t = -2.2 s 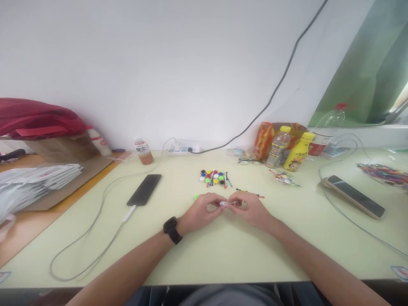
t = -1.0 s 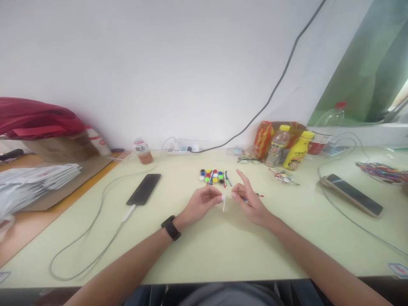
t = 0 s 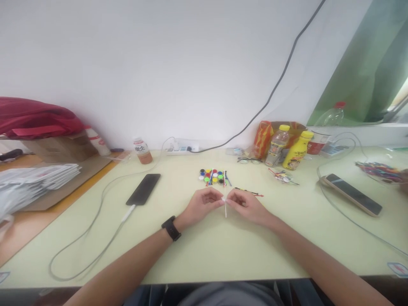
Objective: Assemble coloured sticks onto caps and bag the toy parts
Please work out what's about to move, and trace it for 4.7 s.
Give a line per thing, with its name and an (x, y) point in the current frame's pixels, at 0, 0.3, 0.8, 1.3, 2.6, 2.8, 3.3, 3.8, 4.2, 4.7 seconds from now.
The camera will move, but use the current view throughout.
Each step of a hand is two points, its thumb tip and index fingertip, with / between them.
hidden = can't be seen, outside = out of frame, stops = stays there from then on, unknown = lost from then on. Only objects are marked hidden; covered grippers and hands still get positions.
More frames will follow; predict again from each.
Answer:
white cap with white stick: (225, 201) (224, 200) (224, 201) (226, 202) hidden hidden hidden hidden (264, 187) (267, 190)
left hand: (225, 204)/(223, 200) (223, 201)/(222, 197) (224, 202)/(221, 198) (225, 205)/(224, 202) (210, 194)/(213, 194) (213, 196)/(216, 196) (214, 197)/(216, 198) (215, 198)/(217, 199) (215, 198)/(218, 199) (215, 194)/(218, 199)
right hand: (227, 201)/(229, 205) (230, 198)/(227, 182) (228, 199)/(236, 210) (225, 203)/(230, 210) (265, 188)/(269, 189) (265, 187)/(268, 189) (263, 187)/(268, 193) (265, 190)/(271, 195) (268, 192)/(271, 196) (271, 183)/(275, 189)

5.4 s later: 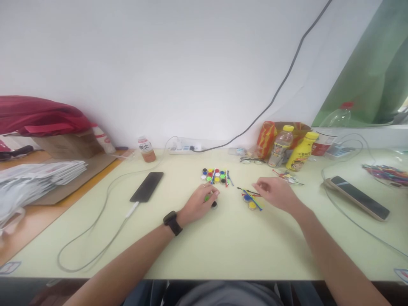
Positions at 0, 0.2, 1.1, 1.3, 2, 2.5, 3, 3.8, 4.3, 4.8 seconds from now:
blue cap: (247, 198) (245, 199) (238, 205) (238, 204) (231, 204) (231, 204) (231, 204) (231, 204) (228, 209) (225, 206)
blue stick: (254, 202) (252, 202) (240, 201) (237, 201) (234, 206) (238, 213) (239, 212) (233, 197) (231, 194) (233, 188)
green cap: (207, 198) (207, 198) hidden hidden (216, 206) (219, 207) hidden hidden (199, 198) (199, 198)
yellow cap: (252, 206) (251, 207) (247, 211) (244, 212) (236, 212) (233, 212) (228, 212) hidden hidden hidden
black cap: (214, 204) (214, 204) (213, 205) (214, 205) (222, 209) (225, 209) (220, 209) hidden hidden hidden
red stick: (256, 196) (254, 196) (244, 199) (241, 200) (238, 201) (236, 202) (235, 201) (234, 201) hidden hidden
black stick: (248, 191) (245, 193) (231, 200) (232, 199) (230, 199) (230, 195) stops
left hand: (217, 193)/(219, 199) (218, 193)/(220, 199) (215, 215)/(227, 195) (221, 209)/(227, 195) (215, 212)/(231, 192) (232, 220)/(236, 209) (232, 220)/(234, 212) (221, 206)/(229, 198) (229, 214)/(232, 212) (228, 212)/(229, 208)
right hand: (254, 186)/(262, 193) (236, 200)/(231, 190) (241, 196)/(238, 193) (239, 209)/(241, 200) (237, 207)/(234, 207) (235, 207)/(233, 207) (238, 208)/(238, 208) (245, 208)/(244, 211) (237, 201)/(238, 205) (239, 194)/(241, 198)

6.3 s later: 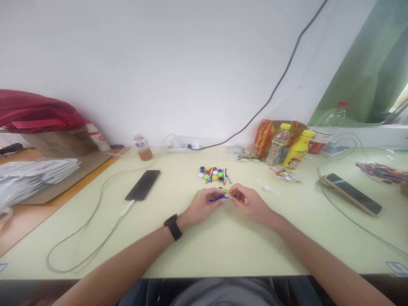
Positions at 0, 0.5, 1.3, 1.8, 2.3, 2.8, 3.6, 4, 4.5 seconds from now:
right hand: (231, 197)/(230, 198) (231, 200)/(230, 201) (231, 199)/(231, 200) (232, 197)/(232, 200) (234, 193)/(229, 188) (235, 191)/(239, 209) (230, 196)/(232, 201) (229, 199)/(230, 202) (235, 196)/(229, 185)

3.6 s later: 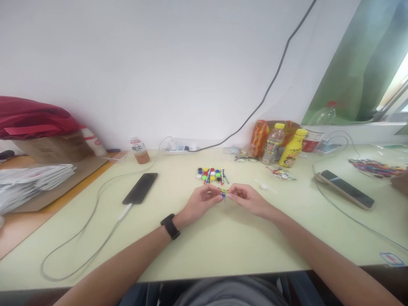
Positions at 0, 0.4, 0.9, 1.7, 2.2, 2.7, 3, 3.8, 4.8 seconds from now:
blue stick: (224, 196) (225, 199) (224, 199) (226, 200) (226, 200) (226, 201) (224, 201) (252, 179) (256, 182)
left hand: (223, 198)/(221, 195) (224, 201)/(223, 198) (223, 196)/(222, 195) (223, 198)/(224, 196) (225, 200)/(225, 197) (224, 199)/(225, 197) (224, 199)/(225, 198) (226, 203)/(226, 204) (204, 183)/(206, 184)
right hand: (228, 196)/(230, 200) (227, 198)/(228, 202) (232, 195)/(226, 185) (229, 195)/(241, 203) (229, 196)/(239, 204) (230, 201)/(229, 199) (228, 203)/(225, 199) (258, 184)/(259, 186) (237, 192)/(235, 190)

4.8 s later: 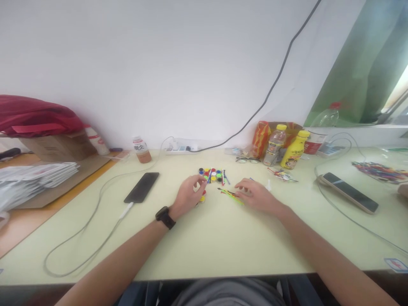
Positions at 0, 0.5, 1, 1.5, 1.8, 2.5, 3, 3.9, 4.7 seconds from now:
green cap: (197, 193) (198, 191) (208, 196) (220, 201) (221, 199) (221, 198) (221, 200) (222, 193) (225, 197)
green stick: (233, 198) (225, 193) (227, 189) (225, 193) (223, 196) (221, 198) (221, 200) (224, 200) (225, 198)
left hand: (205, 183)/(207, 184) (200, 193)/(204, 189) (211, 189)/(217, 188) (227, 208)/(227, 200) (227, 205)/(228, 199) (225, 202)/(227, 197) (225, 203)/(225, 201) (222, 196)/(221, 192) (224, 201)/(225, 197)
right hand: (238, 193)/(236, 191) (232, 197)/(229, 201) (234, 193)/(232, 196) (238, 184)/(239, 186) (231, 193)/(228, 195) (230, 200)/(229, 202) (230, 201)/(230, 204) (235, 189)/(236, 207) (227, 198)/(231, 196)

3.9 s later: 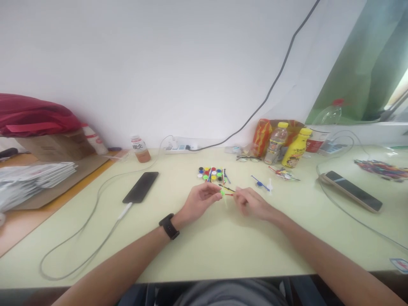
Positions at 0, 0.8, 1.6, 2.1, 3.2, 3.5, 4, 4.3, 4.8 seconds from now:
green stick: (224, 200) (225, 198) (224, 202) (225, 202) (224, 202) (223, 200) (224, 198) (225, 202) (230, 206)
left hand: (222, 196)/(222, 192) (225, 201)/(225, 197) (222, 196)/(222, 193) (223, 197)/(223, 193) (225, 199)/(225, 197) (224, 198)/(223, 195) (223, 197)/(221, 195) (224, 199)/(224, 197) (226, 203)/(228, 198)
right hand: (236, 189)/(237, 207) (228, 198)/(232, 196) (233, 195)/(243, 211) (233, 195)/(227, 193) (229, 199)/(229, 192) (232, 193)/(229, 178) (229, 199)/(236, 202) (228, 200)/(231, 199) (228, 199)/(230, 197)

